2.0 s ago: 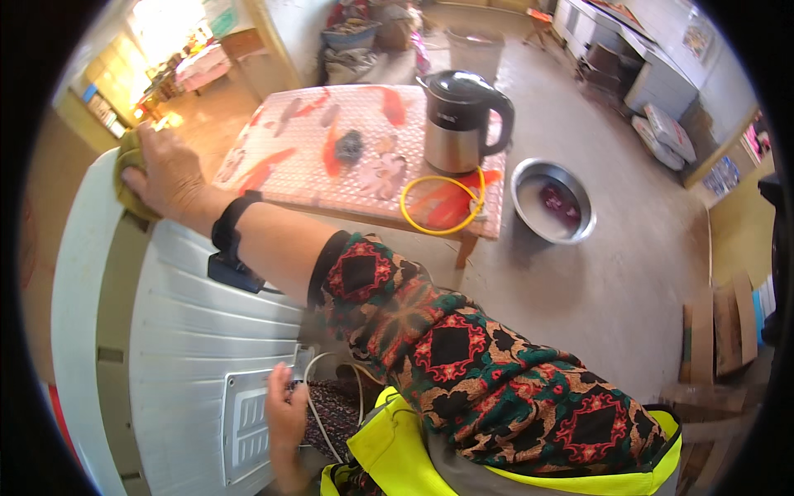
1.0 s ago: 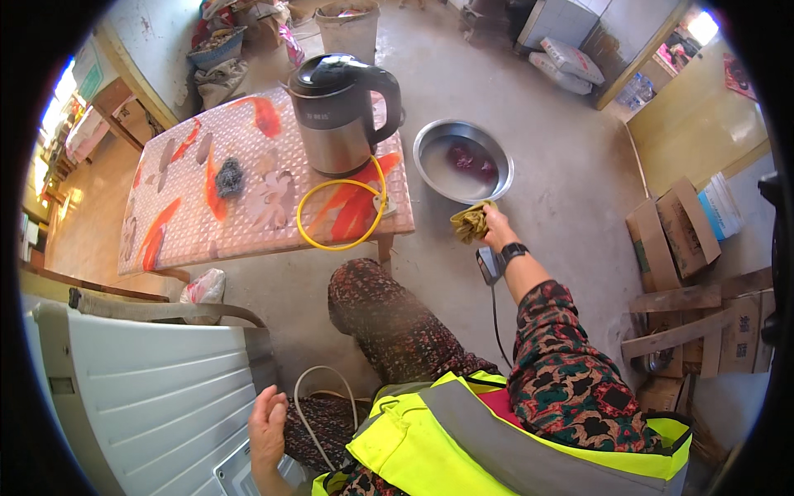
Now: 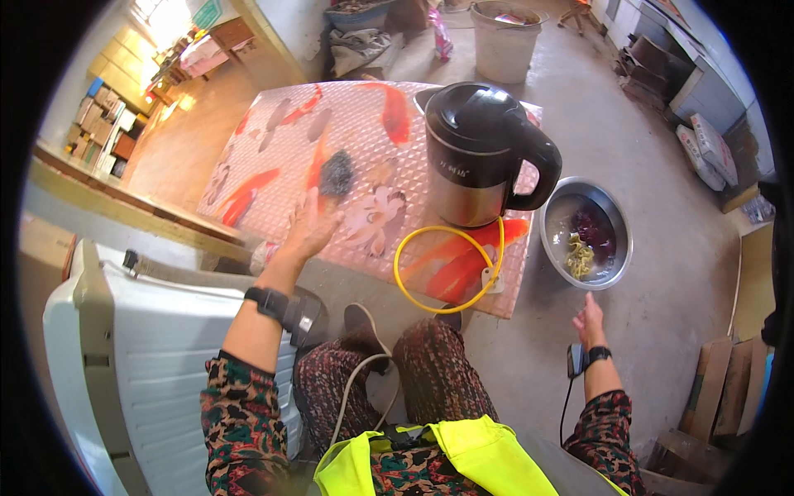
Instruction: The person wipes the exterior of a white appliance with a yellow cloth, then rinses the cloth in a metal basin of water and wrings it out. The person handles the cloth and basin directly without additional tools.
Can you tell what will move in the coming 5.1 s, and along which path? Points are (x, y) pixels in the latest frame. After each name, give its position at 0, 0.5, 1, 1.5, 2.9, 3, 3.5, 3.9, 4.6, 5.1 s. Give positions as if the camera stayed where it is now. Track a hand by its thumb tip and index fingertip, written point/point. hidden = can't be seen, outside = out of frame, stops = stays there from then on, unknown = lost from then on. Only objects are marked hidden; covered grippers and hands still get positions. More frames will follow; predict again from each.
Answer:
round metal basin: (584, 233) (584, 233) (584, 233) (584, 233) (576, 281) (572, 292) (553, 331) (555, 333) (564, 327) (589, 325)
steel wool scrubber: (336, 175) (363, 152) hidden hidden hidden hidden hidden hidden hidden hidden
left hand: (340, 217)/(310, 188) (365, 166)/(358, 147) (335, 213)/(321, 192) (273, 267)/(253, 254) (519, 271)/(545, 225) (550, 293)/(578, 240) (562, 330)/(561, 297) (505, 328)/(494, 324) (511, 319)/(504, 316) (533, 325)/(535, 320)
right hand: (590, 294)/(584, 301) (559, 360)/(557, 366) (587, 311)/(575, 316) (573, 279)/(558, 283) (555, 332)/(553, 333) (548, 348)/(548, 349) (533, 388)/(535, 387) (571, 389)/(569, 393) (595, 353)/(595, 368) (638, 344)/(639, 360)

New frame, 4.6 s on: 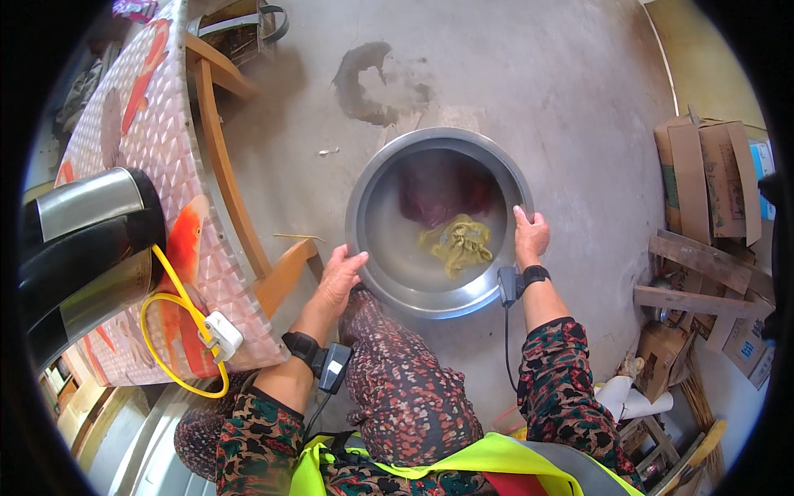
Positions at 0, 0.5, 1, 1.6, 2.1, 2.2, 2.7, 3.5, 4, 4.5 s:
yellow cloth: (459, 243) (459, 243) (459, 243) (459, 243) (459, 243) (459, 243) (459, 243) (459, 243) (161, 209) (163, 209)
round metal basin: (439, 223) (471, 219) (559, 206) outside (113, 465) (109, 447) (115, 386) (117, 347) (109, 349) (109, 349)
left hand: (363, 253)/(359, 244) (373, 276)/(379, 255) (353, 376)/(374, 321) unknown
right hand: (515, 208)/(526, 225) (573, 183)/(585, 202) (680, 132)/(683, 149) unknown

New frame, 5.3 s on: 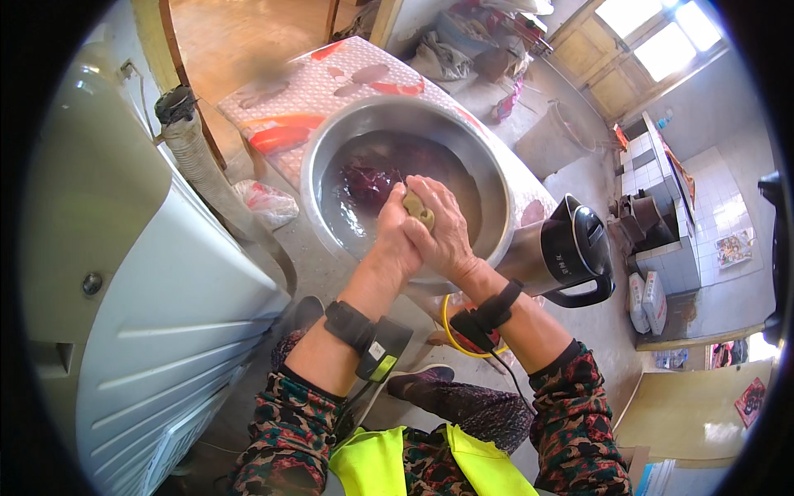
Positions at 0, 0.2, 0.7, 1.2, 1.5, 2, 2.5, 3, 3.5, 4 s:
yellow cloth: (418, 208) (428, 204) (443, 202) (406, 220) (428, 227) (424, 207) (411, 214) (423, 211) (386, 243) (403, 218)
left hand: (402, 184)/(427, 183) (404, 187)/(426, 188) (420, 188)/(422, 215) (391, 179)/(385, 173) (394, 180)/(385, 182) (398, 177)/(423, 183) (389, 174)/(412, 179) (394, 186)/(411, 195) (380, 181)/(367, 184) (381, 182)/(386, 188)
right hand: (404, 219)/(410, 187) (411, 196)/(412, 190) (439, 152)/(434, 181) (414, 222)/(423, 192) (429, 219)/(425, 202) (409, 197)/(421, 174) (389, 171)/(397, 179) (430, 160)/(425, 180) (405, 259)/(397, 226) (419, 224)/(417, 204)

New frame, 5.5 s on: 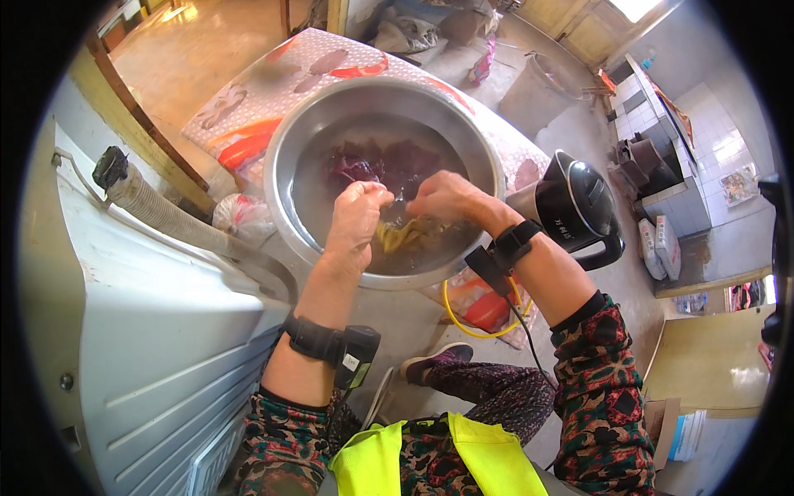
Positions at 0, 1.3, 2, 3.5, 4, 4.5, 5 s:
yellow cloth: (403, 232) (380, 203) (395, 199) (370, 203) (396, 237) (428, 133) (387, 224)
left hand: (384, 188)/(384, 189) (378, 177)/(402, 167) (369, 162)/(384, 180) (337, 142)/(353, 144) (359, 166)/(356, 165) (404, 207)/(412, 179) (384, 191)/(388, 195)
right hand: (412, 203)/(421, 201) (367, 203)/(367, 182) (385, 161)/(385, 155) (380, 223)/(384, 158) (432, 244)/(428, 237) (520, 2)/outside (406, 210)/(403, 145)

